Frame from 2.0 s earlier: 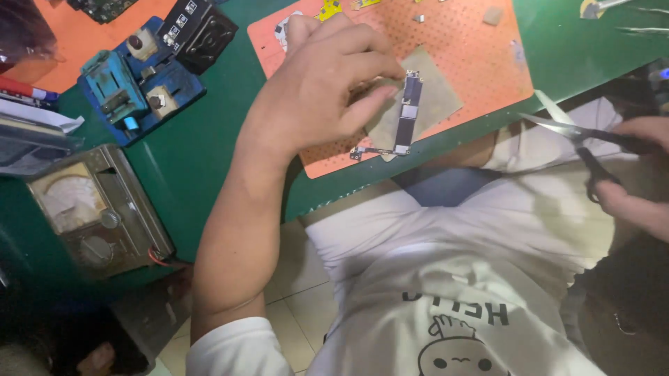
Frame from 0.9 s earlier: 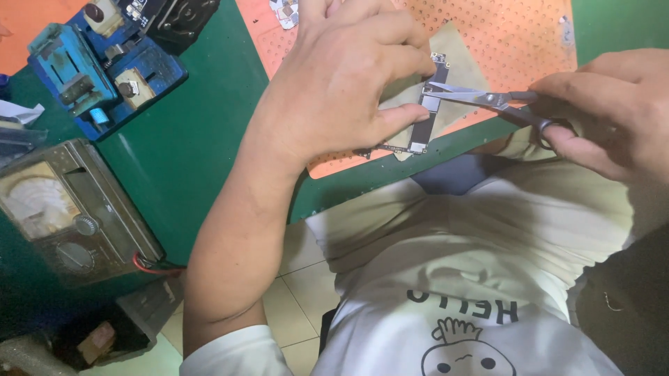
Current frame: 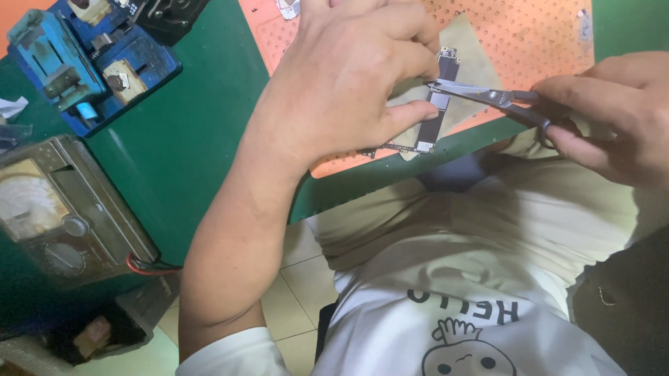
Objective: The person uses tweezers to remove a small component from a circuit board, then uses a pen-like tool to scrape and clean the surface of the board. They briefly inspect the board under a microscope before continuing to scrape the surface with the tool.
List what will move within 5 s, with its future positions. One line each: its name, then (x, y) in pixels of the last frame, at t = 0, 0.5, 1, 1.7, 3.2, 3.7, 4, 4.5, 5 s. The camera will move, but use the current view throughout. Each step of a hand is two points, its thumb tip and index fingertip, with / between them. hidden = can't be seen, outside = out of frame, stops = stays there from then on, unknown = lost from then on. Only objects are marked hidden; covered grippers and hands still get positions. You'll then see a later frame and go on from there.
black-handled scissors: (506, 100) (509, 103) (609, 87) (502, 106) outside hidden hidden hidden hidden
narrow phone circuit board: (439, 101) (438, 103) (439, 103) (437, 101) (455, 113) (378, 51) (439, 131) (406, 108) (412, 123)
silver craft knife: hidden hidden hidden hidden outside outside outside (505, 144) outside
beige square pad: (454, 84) (454, 84) (454, 84) (454, 84) (468, 82) (448, 54) (450, 55) (442, 80) (440, 75)
left hand: (435, 109)/(423, 81) (434, 104)/(425, 78) (429, 120)/(441, 63) (428, 122)/(436, 59) (411, 138)/(453, 95) (392, 107)/(507, 69) (387, 104)/(495, 71) (406, 133)/(435, 29) (406, 156)/(446, 26)
right hand: (547, 127)/(533, 89) (546, 125)/(529, 93) (639, 123)/(635, 93) (542, 128)/(536, 94) outside outside outside (515, 143)/(471, 104) (644, 133)/(582, 96)

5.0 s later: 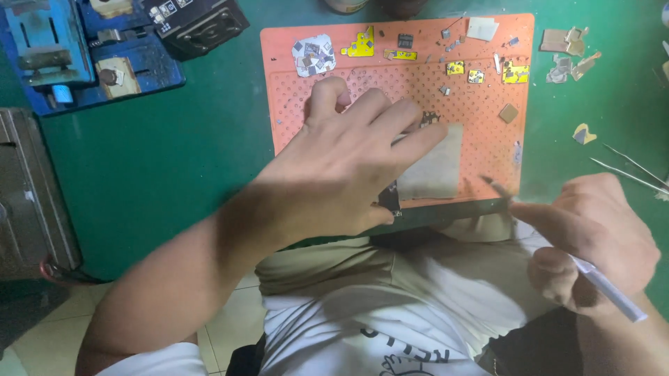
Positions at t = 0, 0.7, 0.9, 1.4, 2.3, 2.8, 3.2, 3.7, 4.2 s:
narrow phone circuit board: (391, 196) (387, 188) (390, 207) (392, 179) stops
silver craft knife: (573, 258) (472, 203) (464, 200) (474, 178) (474, 172) stops
left hand: (378, 220)/(435, 133) (378, 207)/(421, 134) (387, 221)/(390, 167) (403, 217)/(392, 138) (395, 198)/(398, 137) stops
right hand: (555, 252)/(517, 210) (475, 209)/(464, 191) (460, 198)/(462, 189) (452, 171)/(432, 174) (434, 173)/(421, 175) stops

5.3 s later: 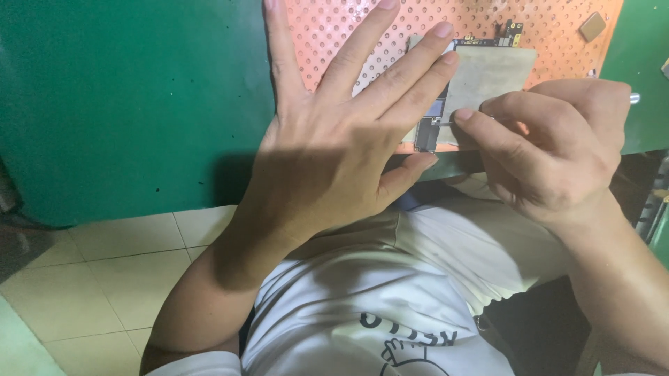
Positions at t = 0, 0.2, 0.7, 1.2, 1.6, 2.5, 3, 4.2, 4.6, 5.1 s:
narrow phone circuit board: (435, 109) (435, 108) (437, 108) (437, 105) (442, 93) (441, 89) (451, 92) stops
silver craft knife: (534, 112) (534, 112) (537, 113) (537, 113) (537, 113) (556, 132) (559, 125) (546, 164) (548, 166) (543, 120)
left hand: (431, 141)/(453, 54) (432, 140)/(455, 55) (426, 145)/(456, 57) (428, 154)/(438, 80) (429, 150)/(420, 103) (418, 153)/(428, 113) (446, 142)/(434, 145) (438, 134)/(425, 134) (438, 126)/(430, 136) (438, 124)/(424, 140)
right hand: (500, 115)/(463, 116) (494, 121)/(461, 115) (496, 121)/(462, 120) (485, 125)/(461, 117) (484, 129)/(465, 118) (517, 126)/(494, 119) (519, 119)/(495, 114) (452, 173)/(444, 141) (462, 181)/(455, 141) (511, 123)/(479, 97)

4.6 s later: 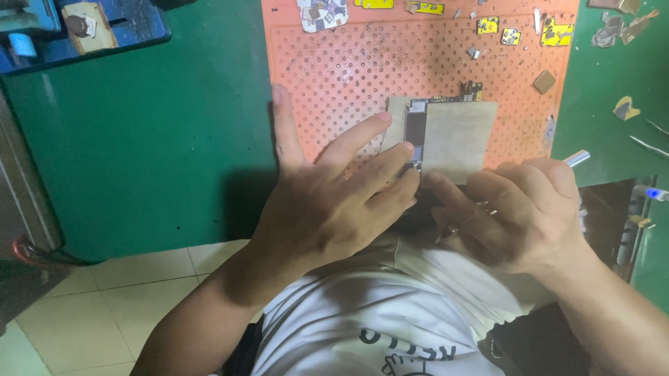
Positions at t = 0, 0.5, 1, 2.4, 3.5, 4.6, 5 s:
silver craft knife: (510, 201) (500, 164) (501, 152) (503, 150) (504, 151) (505, 151) (507, 171)
right hand: (439, 214)/(431, 179) (476, 164)/(445, 145) (459, 162)/(443, 154) (460, 164)/(443, 155) (469, 161)/(445, 154) (468, 165)/(446, 159) (460, 167)/(446, 166)

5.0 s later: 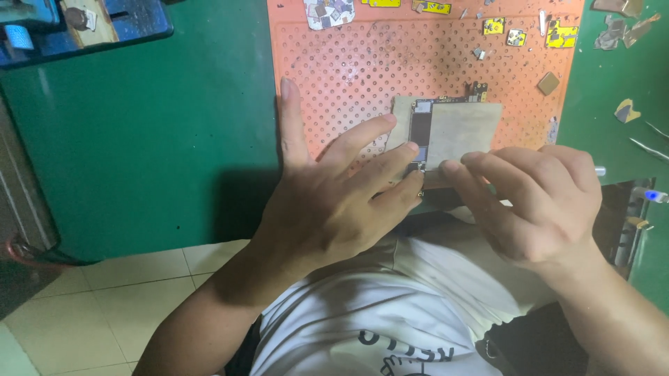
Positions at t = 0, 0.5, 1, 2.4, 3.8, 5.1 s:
narrow phone circuit board: (420, 147) (422, 149) (422, 148) (422, 146) (422, 152) (446, 149)
silver craft knife: (512, 172) (515, 177) (511, 176) (507, 183) (537, 216) (519, 232)
left hand: (416, 170)/(408, 187) (418, 173)/(412, 183) (420, 179)/(401, 189) (419, 185)/(405, 177) (404, 178)/(442, 153) (432, 134)/(399, 147)
right hand: (464, 168)/(451, 167) (471, 182)/(462, 170) (465, 173)/(455, 168) (475, 182)/(457, 168) (530, 223)/(523, 171) (474, 211)/(463, 187)

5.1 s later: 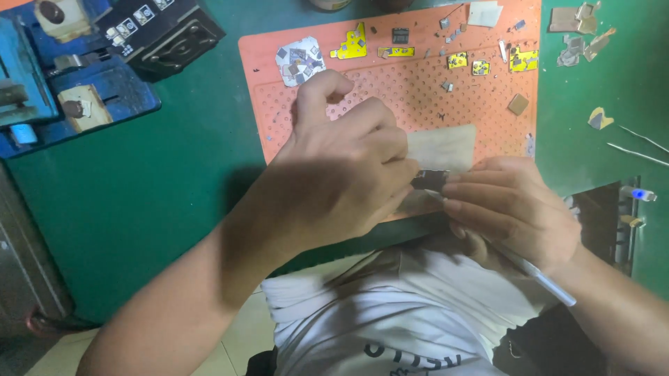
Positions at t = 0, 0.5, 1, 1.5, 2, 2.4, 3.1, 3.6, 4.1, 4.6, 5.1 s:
silver craft knife: (504, 252) (480, 243) (480, 247) (482, 245) (514, 244) (507, 237) stops
left hand: (408, 169)/(378, 185) (406, 167)/(381, 183) (410, 174)/(397, 181) (409, 173)/(383, 185) (394, 170)/(386, 181) (362, 155)/(369, 189) (374, 157)/(379, 188) (372, 158)/(373, 188) (379, 151)/(381, 187) (385, 155)/(385, 181) (386, 153)/(385, 185)
right hand: (460, 235)/(447, 211) (440, 224)/(437, 198) (438, 219)/(438, 199) (436, 217)/(435, 195) (462, 229)/(452, 209) (458, 222)/(449, 205) stops

